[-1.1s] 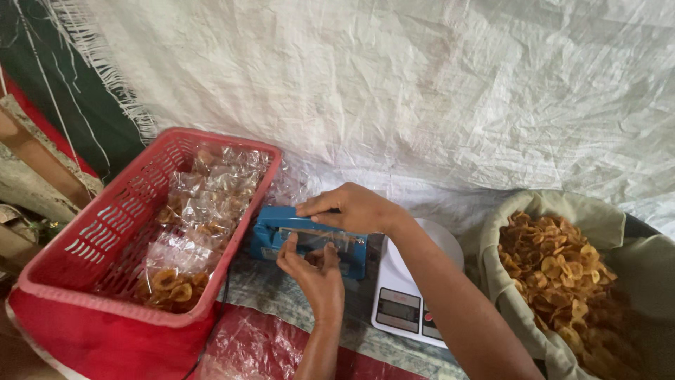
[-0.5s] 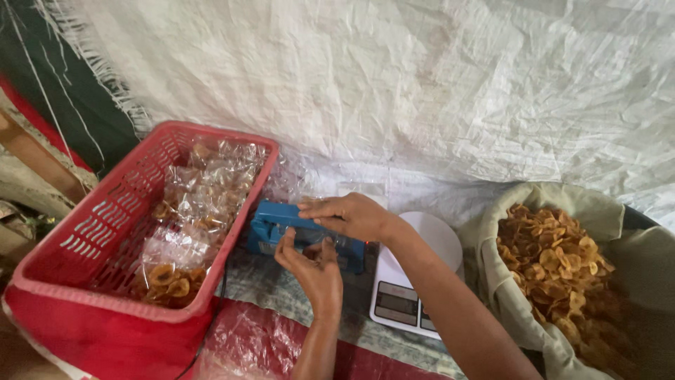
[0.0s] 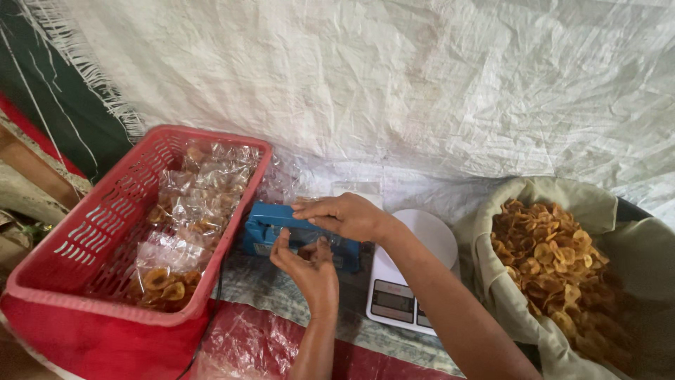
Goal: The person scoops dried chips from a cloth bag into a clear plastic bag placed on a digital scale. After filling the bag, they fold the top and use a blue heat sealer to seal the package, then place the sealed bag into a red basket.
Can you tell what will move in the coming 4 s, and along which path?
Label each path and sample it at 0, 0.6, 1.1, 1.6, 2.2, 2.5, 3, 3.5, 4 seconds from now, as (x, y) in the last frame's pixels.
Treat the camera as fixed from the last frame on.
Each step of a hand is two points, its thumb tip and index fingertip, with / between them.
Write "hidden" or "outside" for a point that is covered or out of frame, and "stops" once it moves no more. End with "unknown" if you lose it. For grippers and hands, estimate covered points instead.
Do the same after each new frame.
clear plastic bag of chips: (304, 234) (304, 234) (304, 233) (304, 233) (304, 232) (304, 233) (308, 233) (323, 222) (406, 199)
left hand: (324, 241)/(288, 228) (323, 241)/(287, 227) (324, 241)/(288, 226) (324, 240)/(288, 226) (324, 239)/(287, 225) (323, 240)/(287, 226) (326, 243)/(289, 228) (327, 235)/(292, 225) (397, 235)/(385, 216)
right hand: (313, 225)/(298, 217) (313, 225)/(296, 217) (313, 225)/(297, 216) (313, 224)/(297, 216) (313, 224)/(296, 215) (312, 224)/(296, 216) (315, 210)/(302, 200) (365, 229)/(339, 193) (418, 173)/(402, 171)

